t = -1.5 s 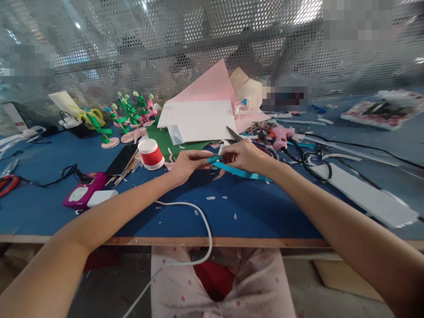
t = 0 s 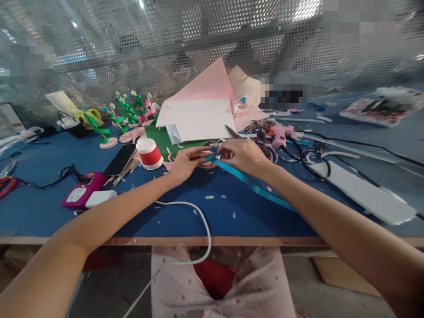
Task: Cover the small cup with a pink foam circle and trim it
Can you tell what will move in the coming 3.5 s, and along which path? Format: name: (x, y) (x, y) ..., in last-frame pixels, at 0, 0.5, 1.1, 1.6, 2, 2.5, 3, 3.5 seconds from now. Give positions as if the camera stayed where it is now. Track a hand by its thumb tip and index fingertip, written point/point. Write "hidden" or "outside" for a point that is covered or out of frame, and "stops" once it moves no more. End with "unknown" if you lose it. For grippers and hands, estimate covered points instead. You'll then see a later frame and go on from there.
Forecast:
turquoise foam strip: (246, 180) (243, 187) (236, 179) (218, 173) (202, 144) (220, 147) (249, 149) (248, 169)
left hand: (211, 161)/(212, 148) (208, 153)/(217, 147) (219, 174)/(212, 137) (208, 158)/(214, 146) (198, 148)/(193, 145) (202, 148)/(199, 158) (210, 152)/(205, 156) (202, 148)/(200, 159)
right hand: (217, 157)/(218, 156) (217, 154)/(214, 157) (219, 148)/(215, 150) unknown

